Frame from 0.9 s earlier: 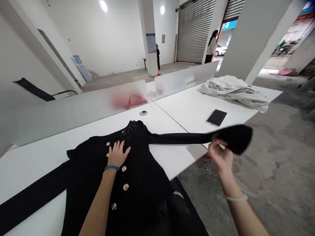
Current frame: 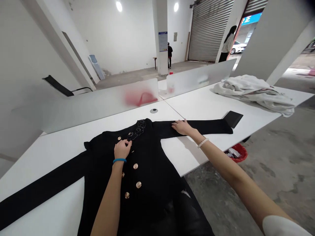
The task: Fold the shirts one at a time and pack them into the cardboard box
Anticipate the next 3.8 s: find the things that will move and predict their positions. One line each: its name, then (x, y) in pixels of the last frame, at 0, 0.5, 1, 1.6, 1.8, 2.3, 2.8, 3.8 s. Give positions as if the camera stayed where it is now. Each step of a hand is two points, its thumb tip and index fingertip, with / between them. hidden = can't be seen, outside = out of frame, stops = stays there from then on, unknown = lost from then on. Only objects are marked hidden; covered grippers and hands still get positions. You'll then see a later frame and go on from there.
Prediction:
black shirt with gold buttons: (130, 170) (131, 167) (132, 168) (131, 166) (130, 165) (131, 165) (133, 162) (133, 155)
left hand: (131, 141)/(130, 145) (133, 134)/(130, 134) (129, 134)/(128, 135) (118, 139)/(121, 137) (118, 139)/(121, 138) (122, 138)/(122, 137) (121, 138)/(122, 135) (130, 131)/(129, 131)
right hand: (173, 126)/(171, 124) (156, 128)/(155, 123) (148, 130)/(147, 124) (135, 212)/(136, 200) (134, 206)/(137, 204) (128, 218)/(132, 221) (138, 209)/(140, 215) (150, 193)/(142, 185)

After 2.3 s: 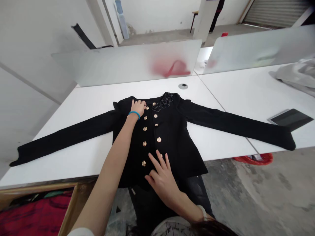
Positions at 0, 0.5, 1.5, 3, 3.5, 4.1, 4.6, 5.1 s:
black shirt with gold buttons: (153, 134) (156, 132) (158, 126) (157, 126) (158, 128) (159, 130) stops
left hand: (145, 106)/(145, 106) (144, 106)/(145, 103) (154, 101)/(152, 101) (154, 101)/(154, 97) (173, 107)/(172, 102) (164, 91)/(176, 93) (159, 96)/(156, 94) (133, 107)/(132, 92)
right hand: (147, 174)/(150, 177) (156, 171)/(156, 176) (169, 164)/(163, 155) (176, 163)/(171, 156) unknown

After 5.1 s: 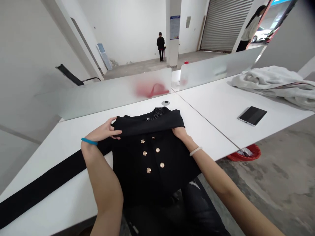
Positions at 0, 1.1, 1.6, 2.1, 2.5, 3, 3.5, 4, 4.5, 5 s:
left hand: (123, 131)/(120, 117) (79, 142)/(75, 145) unknown
right hand: (171, 125)/(169, 119) (137, 145)/(137, 138) unknown

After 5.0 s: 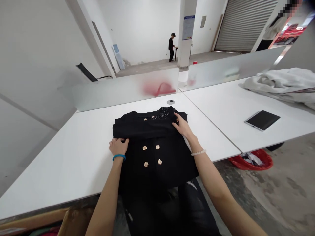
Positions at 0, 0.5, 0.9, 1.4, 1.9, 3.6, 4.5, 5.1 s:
black shirt with gold buttons: (153, 146) (152, 146) (152, 146) (152, 146) (151, 147) (151, 148) (153, 160) (151, 144)
left hand: (127, 139)/(125, 141) (122, 139)/(121, 141) (119, 140)/(120, 135) (121, 139)/(117, 131) (121, 140)/(124, 129) (105, 195)/(110, 192) (98, 178)/(98, 185) (147, 145)/(144, 138)
right hand: (175, 123)/(174, 114) (178, 121)/(176, 115) (181, 121)/(179, 115) (184, 123)/(182, 117) (184, 124)/(183, 116) (198, 173)/(193, 175) (198, 125)/(203, 138) (153, 139)/(151, 132)

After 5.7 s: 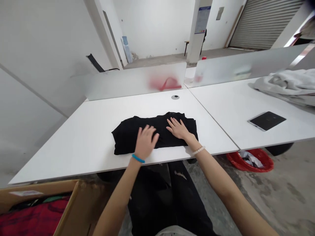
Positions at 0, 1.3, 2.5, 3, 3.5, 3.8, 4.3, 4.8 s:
black shirt with gold buttons: (154, 132) (170, 148) (143, 138) (147, 138) (146, 139) stops
right hand: (167, 128)/(168, 120) (202, 164)/(203, 171) (143, 155)/(137, 142) (155, 156)/(150, 142) (159, 157)/(142, 151) (155, 158)/(141, 154) (146, 145)/(146, 140) (154, 134)/(153, 126)

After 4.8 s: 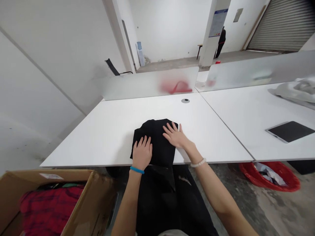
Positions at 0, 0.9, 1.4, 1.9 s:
black shirt with gold buttons: (156, 142) (157, 141) (162, 150) (152, 166)
left hand: (151, 144)/(151, 137) (143, 133)/(139, 144) (148, 140)/(145, 139) (133, 154)/(130, 145)
right hand: (162, 135)/(161, 127) (167, 144)/(177, 134) (178, 149)/(187, 141) (167, 161)/(174, 149)

